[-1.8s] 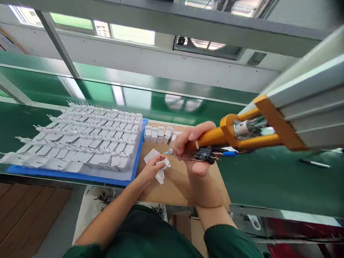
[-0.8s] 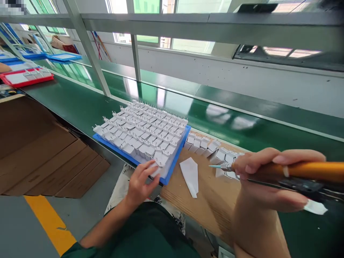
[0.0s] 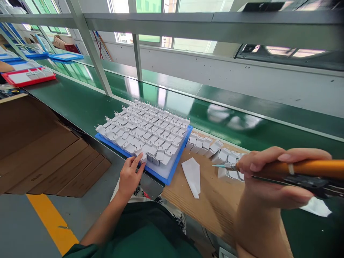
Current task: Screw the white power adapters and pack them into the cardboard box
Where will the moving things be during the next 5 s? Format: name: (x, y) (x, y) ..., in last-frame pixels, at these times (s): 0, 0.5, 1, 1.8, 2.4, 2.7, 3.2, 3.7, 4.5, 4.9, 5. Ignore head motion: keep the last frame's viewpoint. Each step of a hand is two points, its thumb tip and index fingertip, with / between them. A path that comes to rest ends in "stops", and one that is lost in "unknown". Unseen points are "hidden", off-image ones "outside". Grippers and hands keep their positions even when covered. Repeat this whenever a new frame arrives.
orange dispensing tool with blue tip: (318, 172) (319, 171) (322, 171) (339, 169) outside outside outside outside outside outside outside
white power adapter: hidden hidden hidden hidden hidden hidden (209, 188) (208, 185) (202, 172) (201, 167) (202, 168)
left hand: (143, 163)/(143, 154) (146, 163)/(145, 154) (146, 162)/(144, 155) (150, 161)/(154, 153) (210, 188)/(214, 176) unknown
right hand: (310, 202)/(288, 160) (304, 202)/(287, 160) (309, 201)/(287, 160) (300, 197)/(290, 160) (303, 198)/(293, 161) (308, 207)/(293, 165) (314, 217)/(298, 169) (300, 202)/(299, 165) (276, 203)/(300, 173) (270, 192)/(302, 174) (269, 190)/(301, 174)

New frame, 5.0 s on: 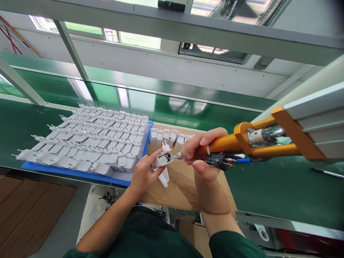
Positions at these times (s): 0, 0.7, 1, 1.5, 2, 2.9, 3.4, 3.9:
orange dispensing tool with blue tip: (241, 140) (242, 140) (243, 140) (245, 142) (252, 148) stops
white power adapter: (163, 158) (163, 158) (163, 158) (163, 157) (174, 161) stops
left hand: (163, 164)/(161, 150) (163, 165)/(162, 150) (163, 165)/(162, 149) (164, 165)/(161, 151) (179, 171)/(172, 158) stops
right hand: (191, 164)/(205, 145) (188, 161)/(205, 145) (189, 159)/(205, 145) (190, 165)/(205, 147) (193, 173)/(207, 151) (192, 168)/(206, 151) stops

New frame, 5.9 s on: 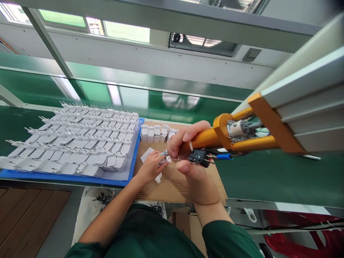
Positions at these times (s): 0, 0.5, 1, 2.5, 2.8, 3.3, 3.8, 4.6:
orange dispensing tool with blue tip: (222, 133) hidden hidden (206, 133) (206, 133) (211, 131) (212, 130) (214, 130)
white power adapter: hidden hidden (166, 159) (102, 180) (104, 180) (100, 175) (103, 174) (102, 173)

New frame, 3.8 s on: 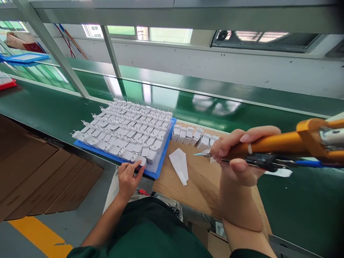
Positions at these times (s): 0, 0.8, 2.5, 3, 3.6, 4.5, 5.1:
orange dispensing tool with blue tip: (293, 143) (296, 143) hidden (312, 146) (319, 152) (312, 154) (311, 155)
white power adapter: hidden hidden hidden (192, 176) (189, 170) (184, 158) (184, 158)

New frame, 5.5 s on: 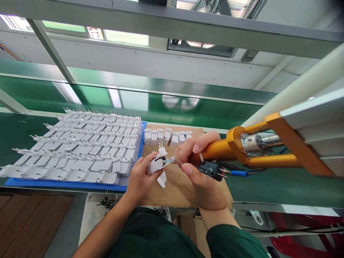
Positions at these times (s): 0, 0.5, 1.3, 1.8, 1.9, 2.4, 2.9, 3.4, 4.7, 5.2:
orange dispensing tool with blue tip: (234, 146) (236, 147) (243, 150) (244, 150) (245, 151) (244, 151) (244, 149) (244, 150) (236, 144) (232, 143)
white power adapter: (157, 162) (157, 161) (168, 162) (169, 163) (169, 162) (168, 162) (168, 162) (169, 163) (168, 165) (167, 167)
left hand: (160, 167)/(157, 153) (160, 168)/(156, 155) (176, 173)/(168, 154) (177, 172)/(168, 156) (177, 172)/(168, 155) (177, 172)/(166, 156) (176, 171)/(167, 156) (175, 172)/(169, 156) (174, 169)/(176, 159) (170, 174)/(173, 164)
right hand: (181, 165)/(197, 153) (183, 171)/(197, 152) (184, 178)/(201, 156) (183, 175)/(201, 156) (183, 174)/(200, 156) (185, 172)/(201, 156) (186, 172)/(201, 157) (187, 179)/(201, 156) (202, 187)/(200, 150) (203, 190)/(199, 149)

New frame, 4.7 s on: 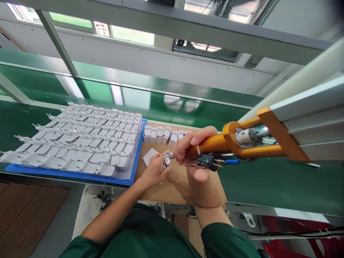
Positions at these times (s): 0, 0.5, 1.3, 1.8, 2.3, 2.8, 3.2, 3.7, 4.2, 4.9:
orange dispensing tool with blue tip: (231, 140) (230, 139) (229, 137) (231, 137) (225, 137) (221, 139) (219, 140) (219, 140) (218, 140) (226, 122)
white power adapter: (166, 162) (165, 164) (165, 166) (165, 167) (169, 167) (160, 166) (128, 172) (122, 171) stops
right hand: (196, 179)/(197, 145) (197, 181)/(197, 145) (196, 178)/(196, 142) (195, 175)/(197, 141) (204, 172)/(197, 140) (205, 171)/(197, 140) (204, 171)/(196, 140) (205, 171)/(197, 140) (205, 169)/(197, 139) (198, 147)/(201, 129)

